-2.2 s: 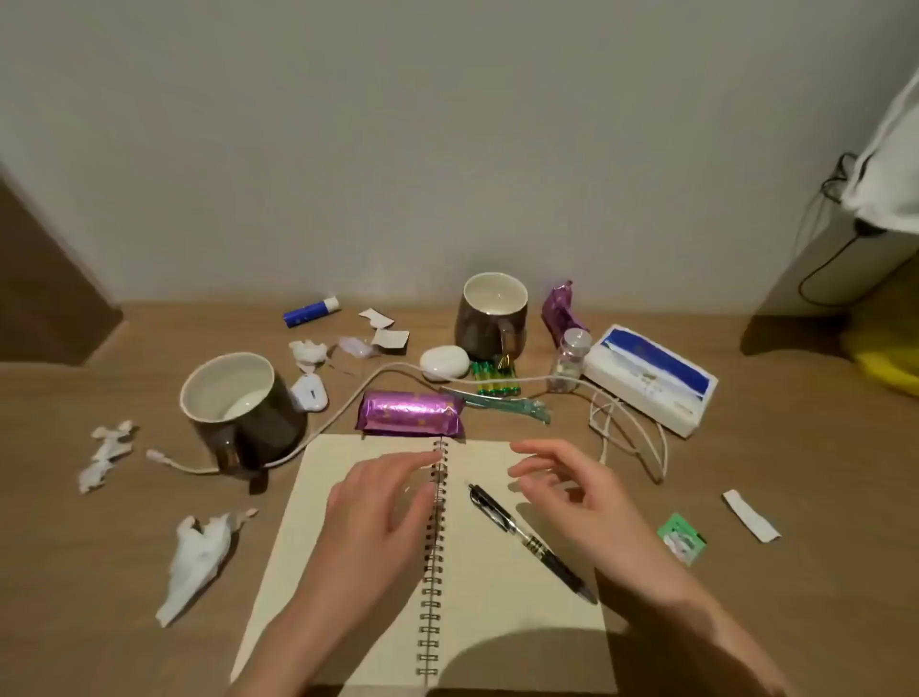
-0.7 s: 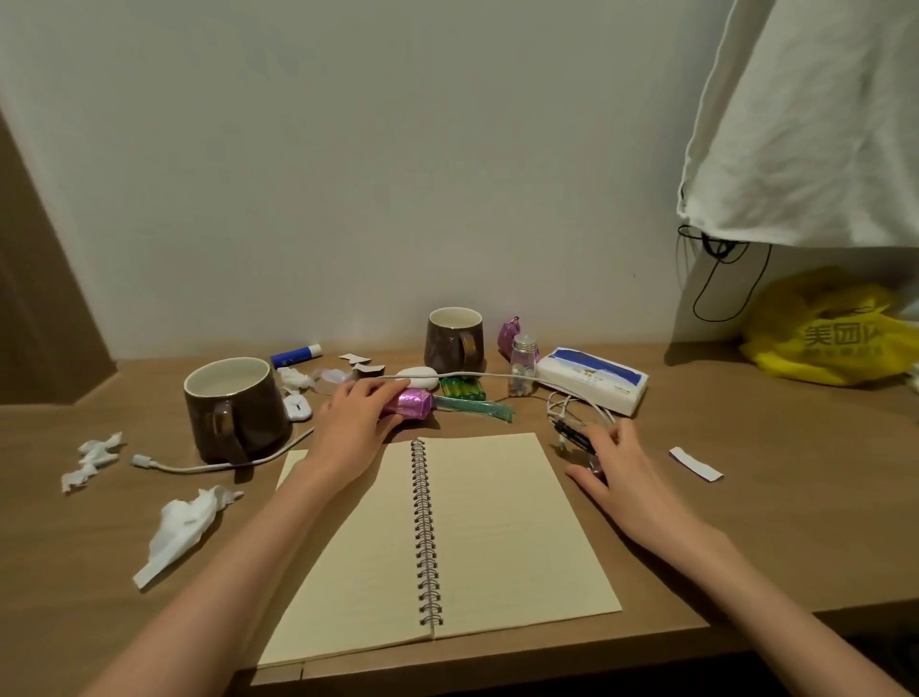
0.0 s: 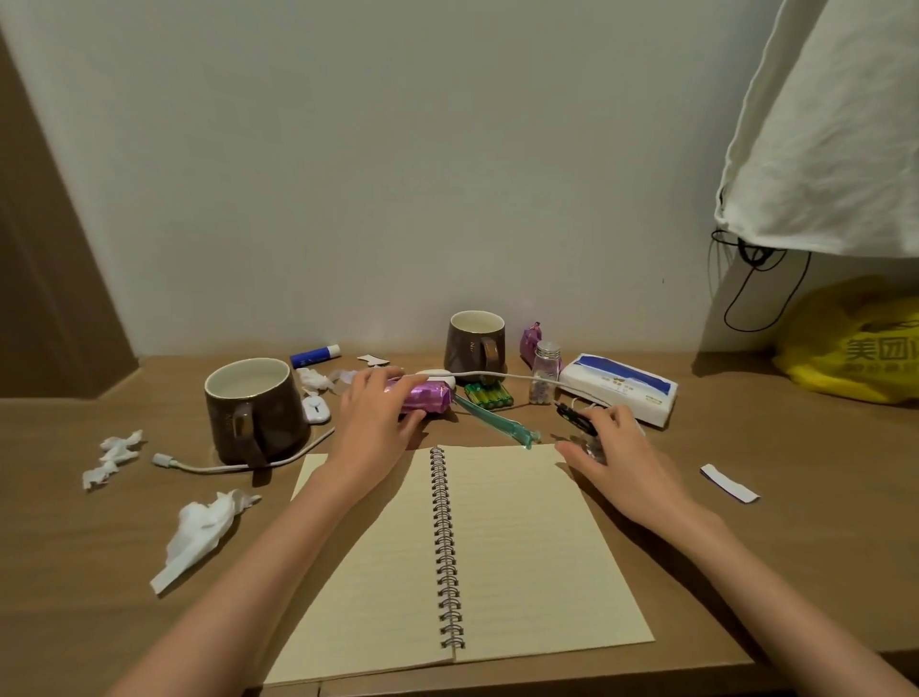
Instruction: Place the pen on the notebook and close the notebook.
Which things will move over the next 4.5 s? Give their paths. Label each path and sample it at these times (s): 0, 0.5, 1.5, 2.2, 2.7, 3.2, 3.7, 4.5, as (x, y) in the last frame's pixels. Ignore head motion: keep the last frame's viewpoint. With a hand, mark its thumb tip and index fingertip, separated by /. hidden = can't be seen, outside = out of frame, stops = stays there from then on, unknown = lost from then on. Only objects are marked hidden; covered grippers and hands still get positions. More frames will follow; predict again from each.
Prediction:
black pen: (580, 423) (517, 435) (478, 413) (474, 453) (491, 463) (475, 464) (481, 454) (500, 483)
left hand: (422, 407)/(421, 369) (473, 445)/(467, 421) (463, 435)/(462, 439) (445, 432)/(443, 458) (449, 432)/(450, 449) (457, 433)/(462, 452) (468, 438)/(469, 449) (460, 437)/(462, 452)
right hand: (559, 438)/(573, 405) (512, 435)/(508, 429) (485, 414)/(480, 407) (472, 446)/(468, 427) (487, 458)/(480, 430) (467, 456)/(469, 435) (475, 440)/(471, 429) (489, 473)/(483, 422)

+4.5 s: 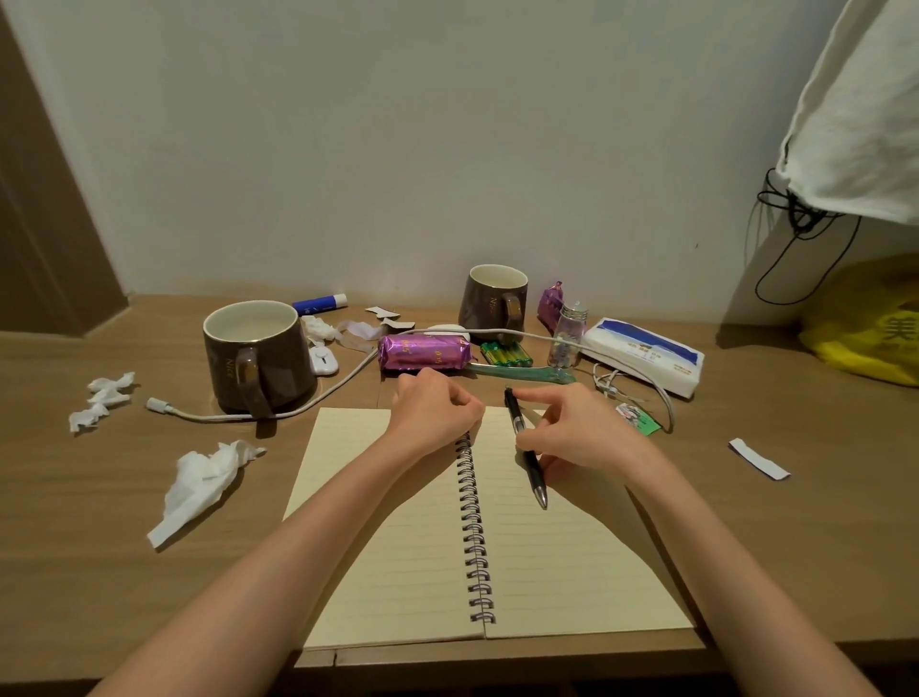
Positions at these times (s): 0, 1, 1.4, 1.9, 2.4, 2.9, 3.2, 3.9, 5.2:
black pen: (526, 447) (538, 463) (535, 465) (547, 474) (556, 474) (605, 511) (596, 484) (574, 424) (841, 304)
spiral notebook: (474, 520) (474, 520) (475, 553) (491, 604) (569, 571) (621, 544) (609, 503) (574, 525) (831, 418)
left hand: (477, 398)/(477, 413) (451, 572)/(447, 478) (368, 681)/(412, 557) (332, 598)/(340, 460) (513, 534)/(485, 404) (599, 546)/(635, 425) (674, 589)/(683, 478) (547, 506)/(540, 438) (782, 372)/(765, 325)
right hand: (509, 437)/(503, 382) (526, 440)/(514, 398) (524, 471)/(511, 424) (534, 462)/(523, 445) (531, 444)/(555, 463) (604, 424)/(614, 459) (693, 429)/(654, 443) (594, 476)/(602, 449) outside/(903, 339)

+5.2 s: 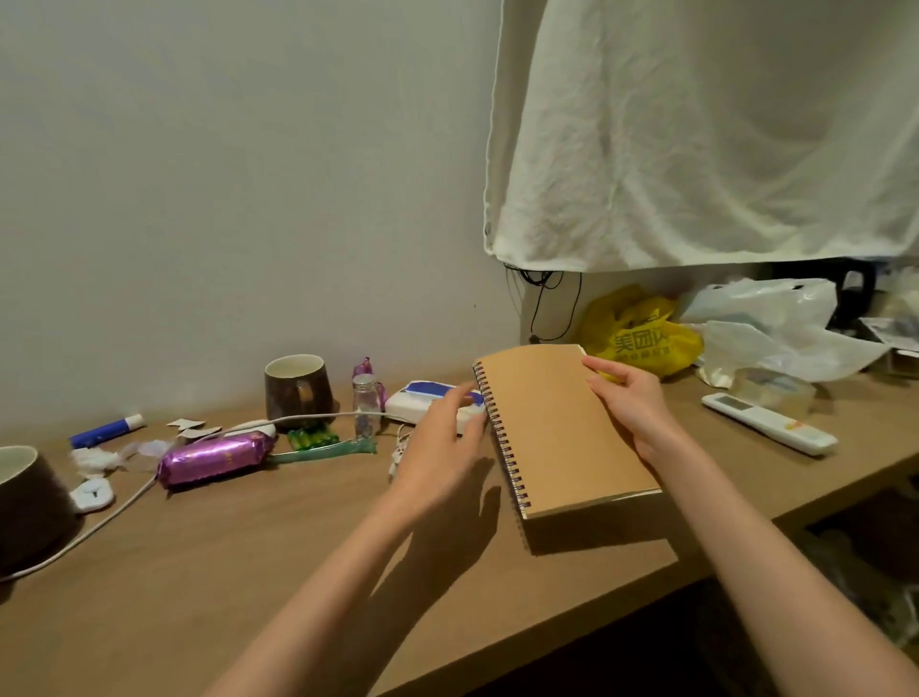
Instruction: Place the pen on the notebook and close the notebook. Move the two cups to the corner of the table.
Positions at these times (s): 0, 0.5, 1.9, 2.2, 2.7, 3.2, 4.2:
black pen: (534, 341) (553, 384) hidden hidden hidden hidden hidden
spiral notebook: (563, 427) (582, 446) (550, 393) (551, 393) stops
brown mug: (299, 392) (299, 392) (299, 392) (299, 392) (299, 392) (299, 392) (275, 373)
left hand: (485, 405)/(477, 370) (524, 479)/(535, 456) (505, 470)/(505, 437) (503, 471)/(506, 435) (332, 452)/(335, 405) outside outside
right hand: (593, 375)/(585, 357) (600, 397)/(593, 395) (523, 417)/(531, 395) (532, 408)/(534, 392) (436, 401)/(425, 369) (290, 409)/(294, 384) (282, 366)/(276, 381)

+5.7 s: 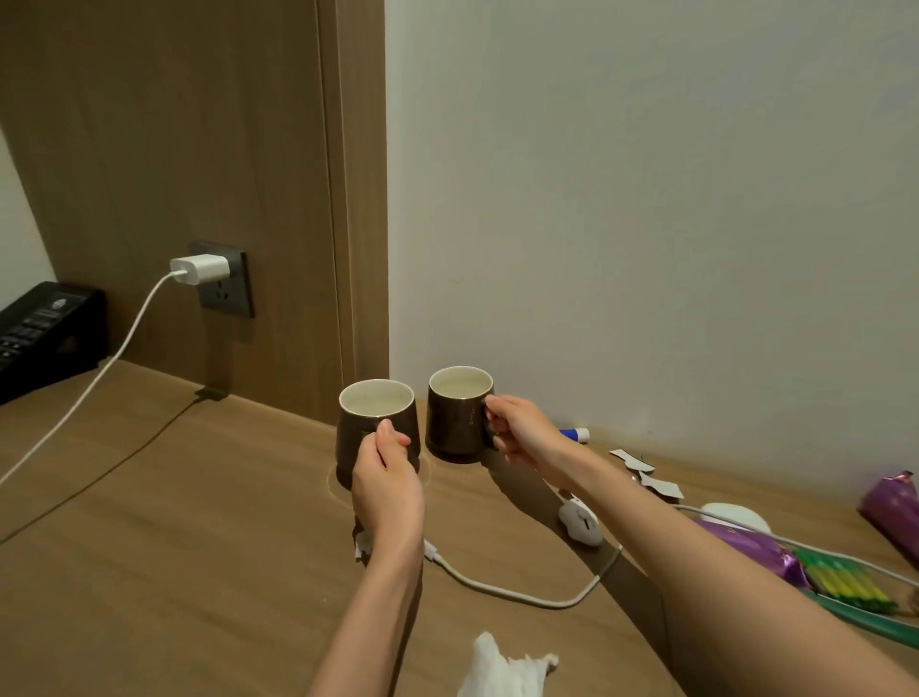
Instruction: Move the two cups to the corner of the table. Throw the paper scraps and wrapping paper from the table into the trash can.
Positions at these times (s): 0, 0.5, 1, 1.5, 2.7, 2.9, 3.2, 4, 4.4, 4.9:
brown mug: (459, 414) (441, 401) (424, 390) (420, 387) (426, 381) stops
small twisted tissue scrap: (360, 545) (360, 545) (360, 545) (360, 545) (360, 545) (360, 545) (360, 545) (403, 467) (377, 512) hidden
crumpled tissue with clear wrapper: (593, 484) (593, 484) (593, 484) (593, 484) (593, 484) (593, 484) (593, 484) (576, 444) (604, 449) hidden
left hand: (379, 422)/(410, 438) (375, 427)/(405, 443) (381, 426)/(412, 439) (387, 421)/(416, 437) (367, 460)/(344, 428) (363, 459)/(346, 429) (393, 453)/(367, 437) (394, 452)/(413, 438) (379, 452)/(414, 437) outside
right hand: (488, 401)/(499, 419) (469, 391)/(476, 404) (452, 374)/(446, 396) (451, 374)/(454, 387) (412, 412)/(412, 398) (416, 411)/(414, 395) (478, 415)/(471, 394) (562, 442)/(550, 435) (573, 420)/(556, 408) outside

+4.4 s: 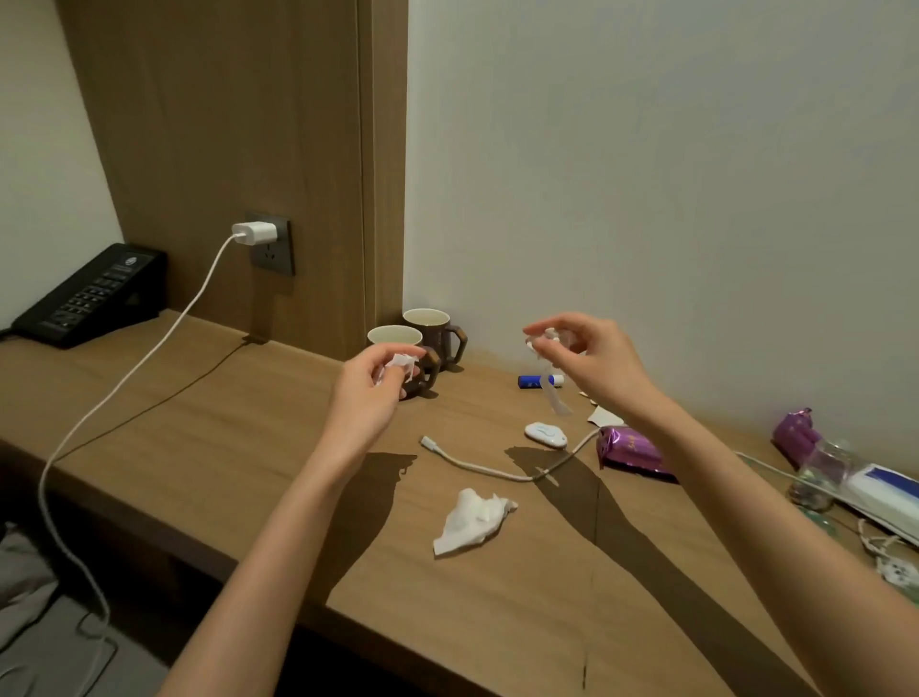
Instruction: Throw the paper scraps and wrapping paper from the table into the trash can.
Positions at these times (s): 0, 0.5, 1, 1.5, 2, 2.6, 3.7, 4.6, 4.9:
small twisted tissue scrap: (402, 364) (247, 646) outside outside outside hidden hidden hidden hidden
crumpled tissue with clear wrapper: (547, 348) (436, 586) outside outside hidden hidden hidden hidden hidden
torn white paper scrap: (595, 399) (595, 399) (595, 399) (595, 399) (595, 399) (595, 399) (595, 399) (579, 394) (575, 394)
left hand: (399, 354)/(424, 344) (299, 551)/(337, 527) outside outside outside (467, 550)/(475, 497) (493, 413)/(524, 410) (504, 421)/(509, 423) (504, 424)/(508, 425)
right hand: (532, 336)/(521, 329) (425, 558)/(399, 533) outside outside outside (562, 552)/(537, 513) (628, 405)/(614, 397) (594, 400)/(593, 404) (590, 396)/(593, 402)

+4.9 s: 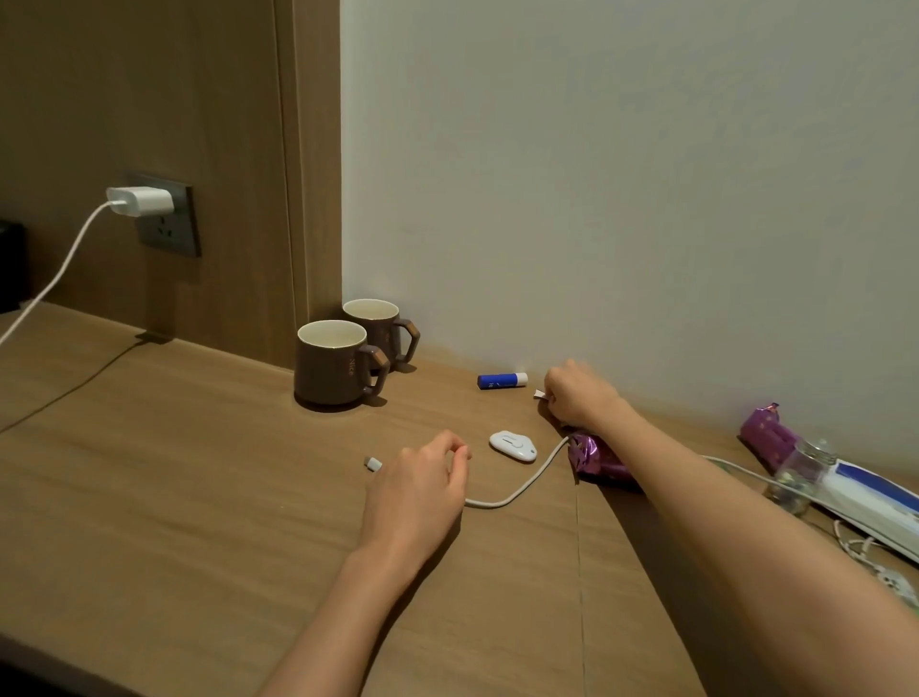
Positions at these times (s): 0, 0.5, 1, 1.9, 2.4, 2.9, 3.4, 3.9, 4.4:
large crumpled white tissue: hidden hidden hidden (420, 442) outside outside outside hidden hidden
torn white paper scrap: (541, 395) (535, 392) (533, 401) (521, 391) outside outside outside hidden hidden
left hand: (469, 443)/(473, 441) (465, 444)/(474, 437) (466, 443)/(475, 434) (438, 445)/(421, 405) outside outside outside outside (627, 591)/(635, 522)
right hand: (557, 397)/(560, 404) (546, 403)/(546, 401) (532, 403)/(528, 396) (517, 371)/(511, 373) outside outside outside outside (916, 683)/(884, 619)

